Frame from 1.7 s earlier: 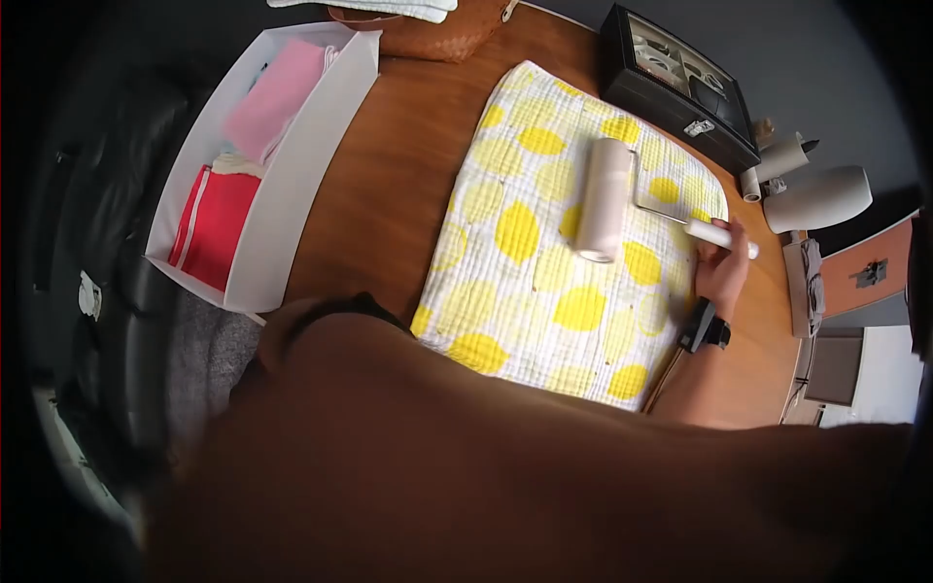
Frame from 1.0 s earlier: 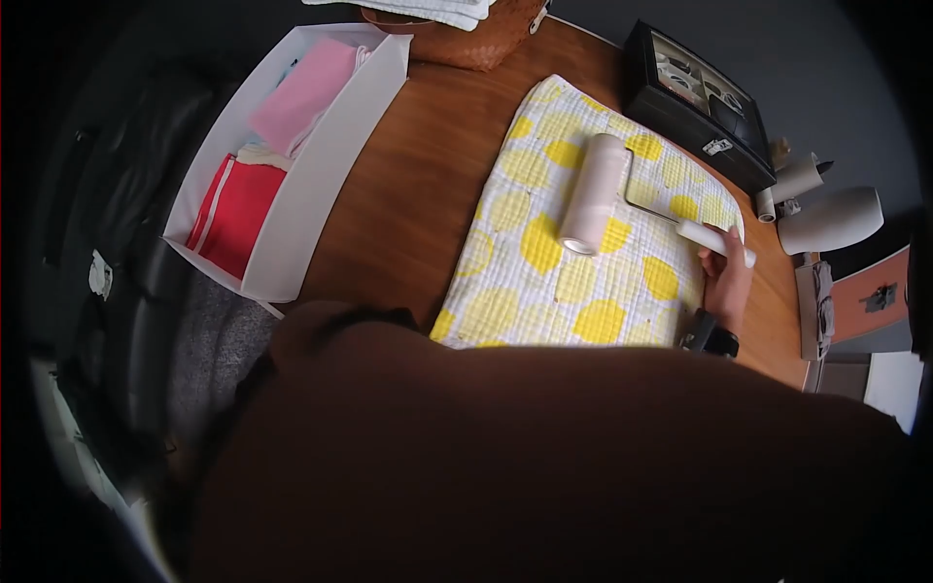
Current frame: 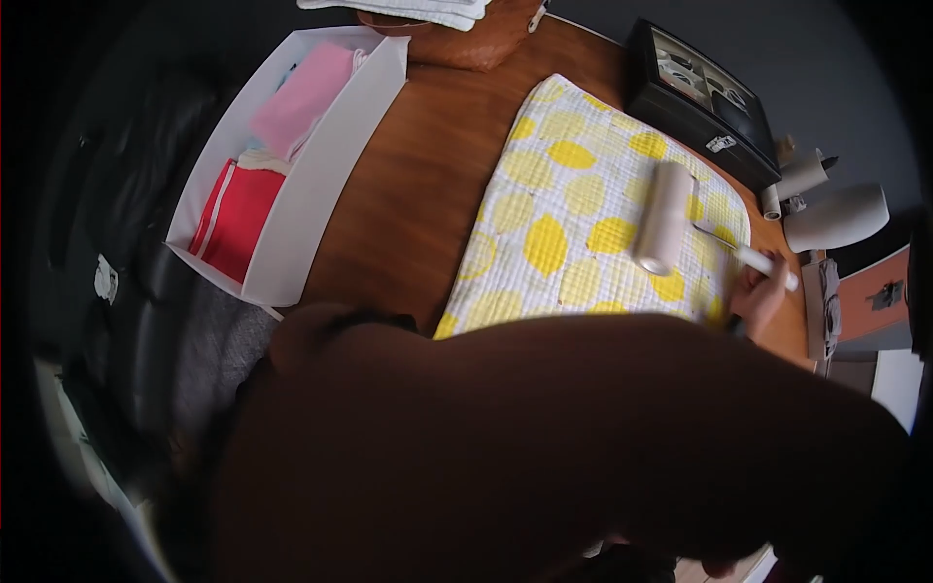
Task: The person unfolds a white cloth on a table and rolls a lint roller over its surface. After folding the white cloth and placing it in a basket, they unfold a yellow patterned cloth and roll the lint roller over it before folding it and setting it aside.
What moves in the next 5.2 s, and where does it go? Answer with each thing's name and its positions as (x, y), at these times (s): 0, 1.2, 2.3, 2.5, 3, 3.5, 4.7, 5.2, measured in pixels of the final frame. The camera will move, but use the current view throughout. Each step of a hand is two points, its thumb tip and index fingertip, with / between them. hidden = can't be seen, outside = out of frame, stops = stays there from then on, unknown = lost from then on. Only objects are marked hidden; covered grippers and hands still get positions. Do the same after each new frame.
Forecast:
white-handled lint roller: (665, 217) (670, 218) (669, 217) (604, 179) (622, 188) (665, 218) (643, 208) (532, 262)
left hand: outside outside outside outside (512, 121)/(529, 123) (501, 118)/(518, 116) (486, 89)/(468, 124) (526, 139)/(524, 136)
right hand: (776, 250)/(763, 248) (783, 253)/(767, 252) (775, 249)/(761, 245) (744, 224)/(728, 223) (751, 231)/(733, 231) (779, 253)/(763, 254) (769, 245)/(750, 241) (714, 234)/(698, 231)

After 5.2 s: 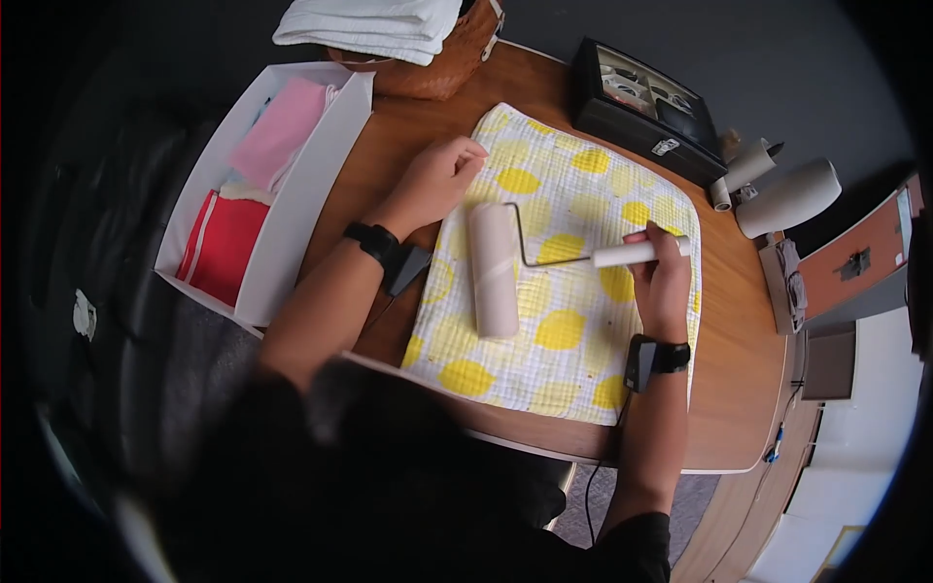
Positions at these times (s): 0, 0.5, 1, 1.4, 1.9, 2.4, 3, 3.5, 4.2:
white-handled lint roller: (494, 271) (466, 319) (562, 311) (503, 350) (447, 373) (645, 285) (492, 204) (575, 228) (499, 195)
left hand: (481, 160)/(480, 159) (470, 166)/(453, 136) (471, 170)/(443, 131) (471, 172)/(442, 129) (469, 169)/(446, 126) (472, 167)/(444, 125) (460, 160)/(444, 127) unknown
right hand: (658, 227)/(643, 227) (631, 251)/(617, 256) (686, 250)/(678, 262) (653, 257)/(637, 268) (602, 269)/(588, 273) (759, 286)/(748, 288) (650, 198)/(639, 204) (708, 257)/(695, 268) (664, 149)/(639, 163)

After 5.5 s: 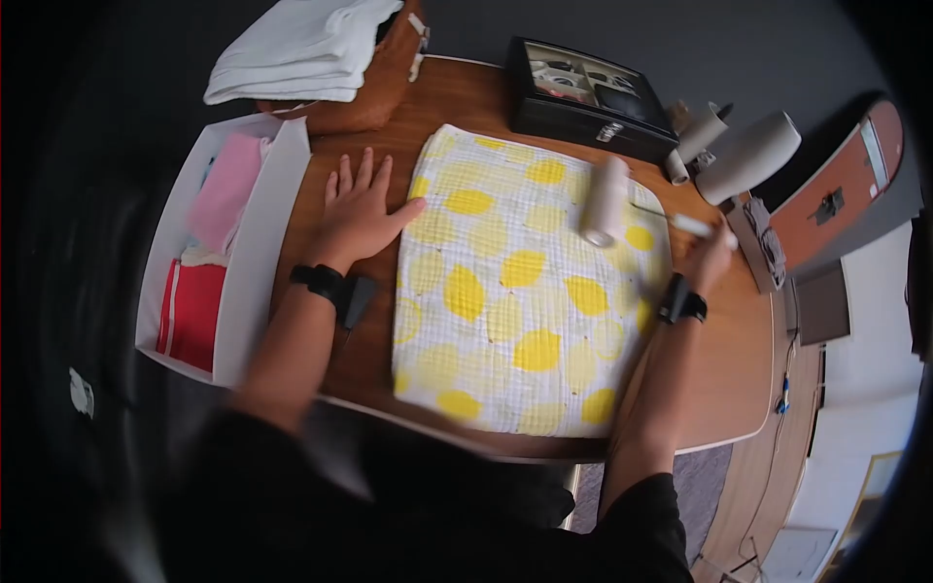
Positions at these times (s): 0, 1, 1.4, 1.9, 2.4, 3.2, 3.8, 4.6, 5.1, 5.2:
white-handled lint roller: (605, 201) (547, 162) (665, 238) (574, 171) (606, 201) (572, 208) (579, 214) (582, 221) (412, 235) (449, 233)
right hand: (722, 220)/(709, 225) (678, 192)/(667, 203) (766, 279)/(754, 275) (702, 204)/(687, 209) (723, 224)/(704, 227) (691, 206)/(677, 214) (700, 209)/(686, 218) (693, 209)/(681, 220) (577, 185)/(557, 196) (606, 187)/(587, 198)

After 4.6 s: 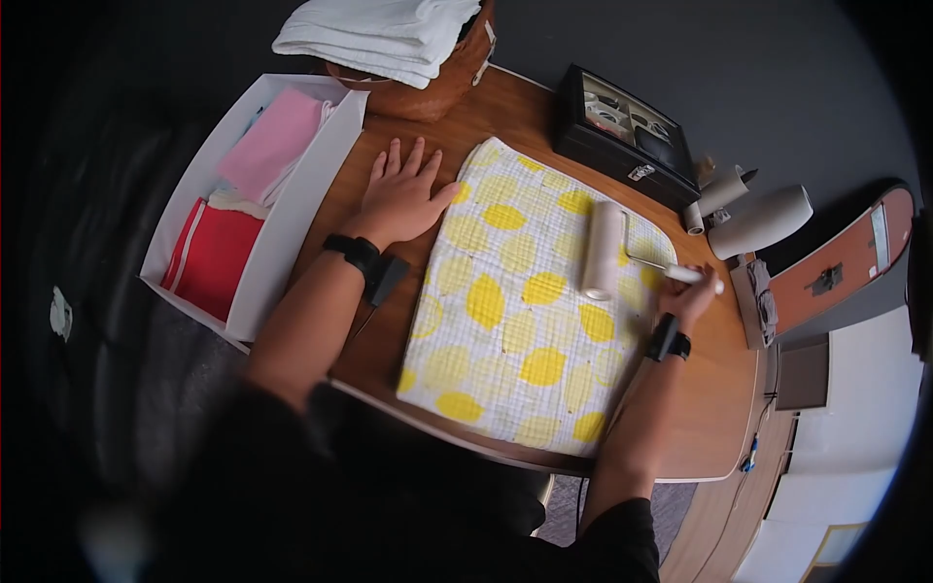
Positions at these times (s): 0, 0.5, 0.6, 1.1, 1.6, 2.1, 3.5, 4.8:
white-handled lint roller: (602, 251) (454, 230) (487, 236) (634, 286) (554, 253) (567, 253) (606, 279) (531, 265)
right hand: (705, 259)/(693, 267) (614, 217)/(594, 224) (638, 224)/(619, 231) (726, 306)/(716, 315) (691, 273)/(674, 276) (689, 276)/(674, 287) (713, 292)/(695, 298) (677, 268)/(648, 279)

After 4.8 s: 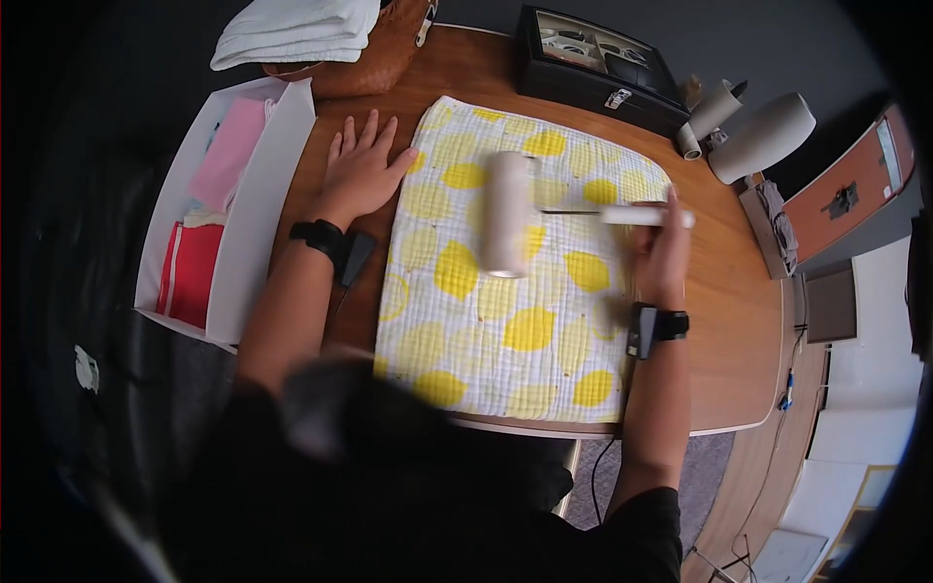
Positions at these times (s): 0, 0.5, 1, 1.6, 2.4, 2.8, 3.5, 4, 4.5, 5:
white-handled lint roller: (507, 214) (429, 229) (579, 246) (558, 275) (559, 278) (520, 278) (567, 286) (482, 343) (418, 378) (583, 308)
right hand: (671, 192)/(640, 209) (606, 194)/(578, 212) (713, 210)/(700, 223) (712, 223)/(694, 237) (713, 223)/(693, 243) (677, 226)/(657, 241) (704, 227)/(693, 243) (637, 238)/(622, 255) (577, 269)/(562, 290) (708, 238)/(705, 259)

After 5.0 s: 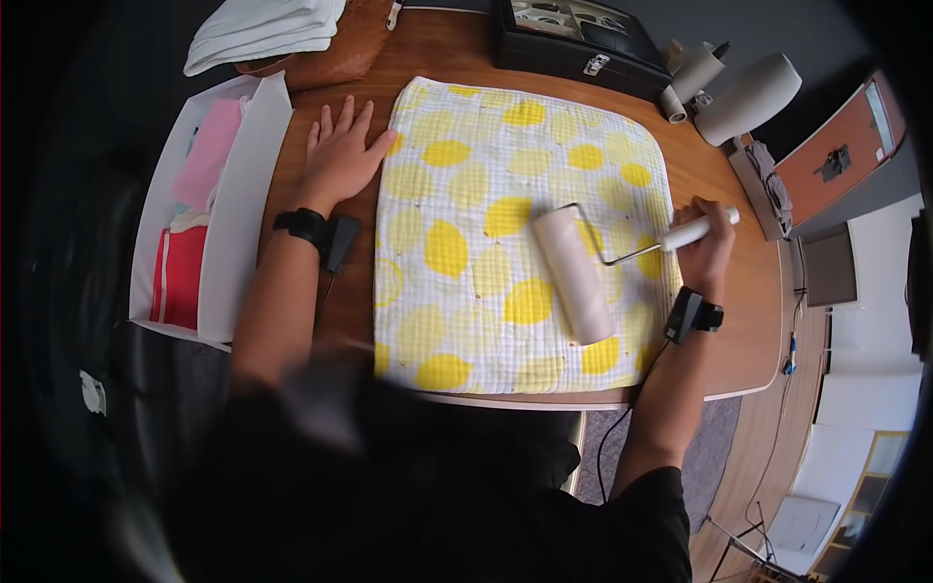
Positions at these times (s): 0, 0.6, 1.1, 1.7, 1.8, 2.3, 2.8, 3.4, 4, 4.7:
white-handled lint roller: (574, 275) (596, 279) (496, 358) (526, 367) (517, 391) (624, 306) (631, 292) (548, 351) (571, 343) (619, 291)
right hand: (697, 197)/(696, 218) (721, 215)/(712, 226) (631, 234)/(618, 242) (658, 243)/(638, 233) (625, 260)/(605, 256) (744, 229)/(736, 247) (757, 238)/(750, 246) (674, 228)/(658, 237) (706, 238)/(690, 235) (753, 217)/(741, 224)

